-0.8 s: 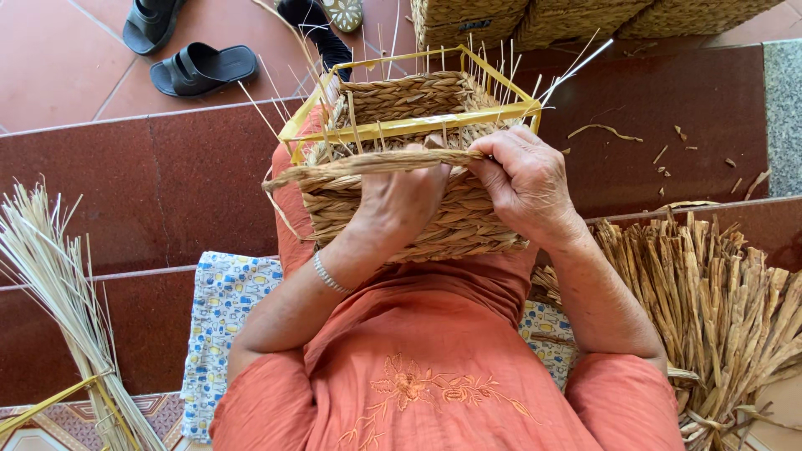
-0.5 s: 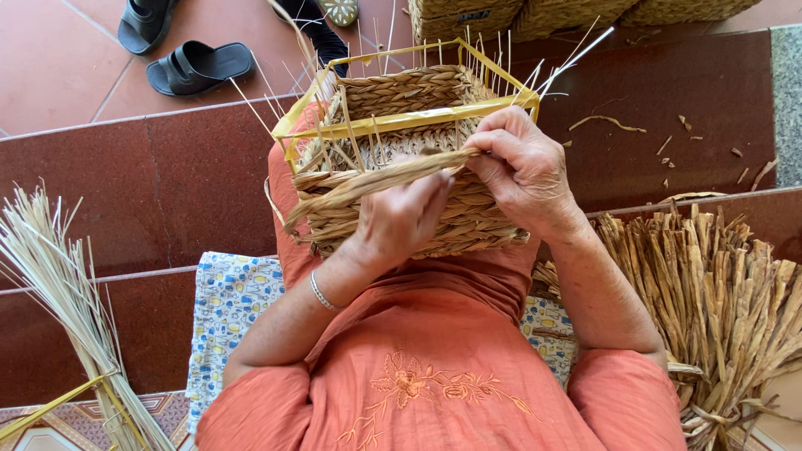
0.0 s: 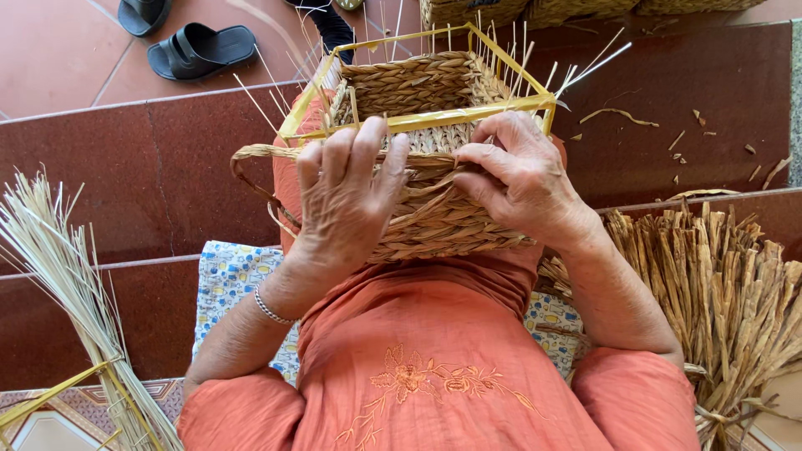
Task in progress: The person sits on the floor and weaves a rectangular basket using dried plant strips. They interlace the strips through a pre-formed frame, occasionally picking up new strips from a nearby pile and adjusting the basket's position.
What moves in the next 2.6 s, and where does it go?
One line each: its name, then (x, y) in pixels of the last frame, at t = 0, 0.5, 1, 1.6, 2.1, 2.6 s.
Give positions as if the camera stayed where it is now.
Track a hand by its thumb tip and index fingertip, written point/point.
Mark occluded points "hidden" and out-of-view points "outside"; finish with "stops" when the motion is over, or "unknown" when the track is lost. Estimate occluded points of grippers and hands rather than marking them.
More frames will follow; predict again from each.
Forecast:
dried plant weaving strip: (370, 159) (368, 235) (368, 230) (381, 241) (273, 180) (279, 179)
left hand: (391, 171)/(403, 138) (415, 220)/(413, 209) (257, 221)/(245, 198) (350, 260)/(356, 236) (249, 163)/(232, 158) (226, 134)/(218, 126)
right hand: (459, 178)/(464, 154) (456, 151)/(473, 158) (461, 146)/(463, 152) (461, 171)/(445, 158) (448, 191)/(450, 178) (451, 198)/(453, 188)

